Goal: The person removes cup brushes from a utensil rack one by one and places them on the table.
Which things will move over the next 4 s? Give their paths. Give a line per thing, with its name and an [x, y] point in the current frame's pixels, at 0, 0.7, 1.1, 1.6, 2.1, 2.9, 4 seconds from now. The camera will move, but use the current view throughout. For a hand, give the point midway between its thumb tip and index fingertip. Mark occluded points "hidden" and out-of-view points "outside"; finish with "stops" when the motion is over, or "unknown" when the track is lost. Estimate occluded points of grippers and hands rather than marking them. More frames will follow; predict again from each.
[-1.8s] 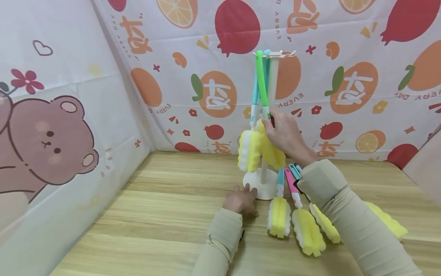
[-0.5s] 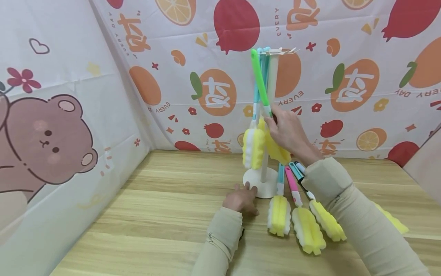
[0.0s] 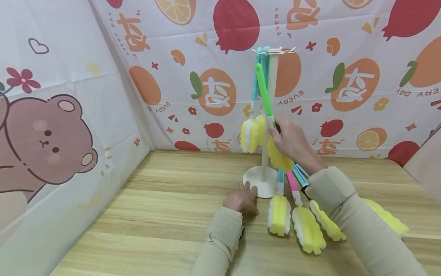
green-handled yellow sponge brush: [271, 122] [278, 128] [279, 132] [281, 137] [286, 139] [308, 145] [307, 155]
right hand: [258, 126] [264, 134] [266, 138] [268, 144] [272, 147] [289, 151] [291, 161]

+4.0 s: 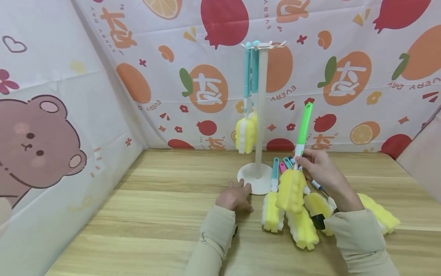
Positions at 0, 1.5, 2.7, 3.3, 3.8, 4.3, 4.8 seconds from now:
green-handled yellow sponge brush: [299, 152] [288, 176] [284, 188] [286, 189] stops
right hand: [283, 158] [274, 180] [271, 193] [274, 188] [275, 185] [276, 182] [275, 181]

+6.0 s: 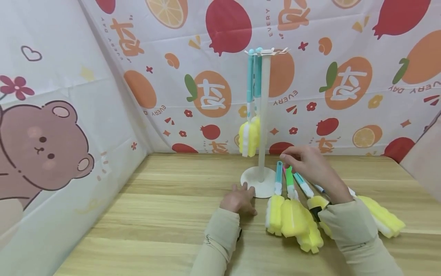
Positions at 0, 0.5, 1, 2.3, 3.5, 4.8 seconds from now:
right hand: [270, 160] [265, 152] [259, 148] [249, 131] [241, 122] [234, 113]

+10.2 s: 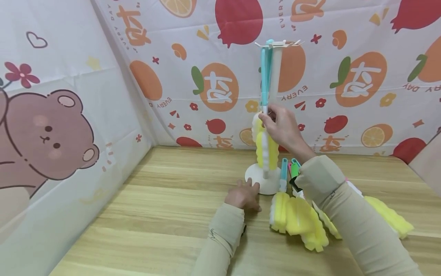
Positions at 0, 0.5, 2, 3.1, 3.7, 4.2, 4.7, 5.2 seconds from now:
teal-handled yellow sponge brush: [265, 111] [271, 112] [287, 116] [296, 124] [299, 130] [301, 135] [303, 141] [304, 147]
right hand: [250, 114] [255, 114] [270, 120] [281, 129] [285, 136] [287, 140] [289, 148] [291, 154]

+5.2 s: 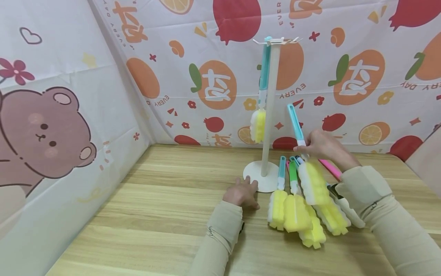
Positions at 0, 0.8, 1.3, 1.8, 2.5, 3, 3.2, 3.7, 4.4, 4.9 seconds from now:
teal-handled yellow sponge brush: [302, 146] [303, 153] [302, 159] [301, 165] [302, 171] [302, 175] stops
right hand: [289, 153] [290, 160] [289, 166] [288, 172] [290, 176] [291, 178] [292, 179] [295, 175] [289, 163] [290, 153]

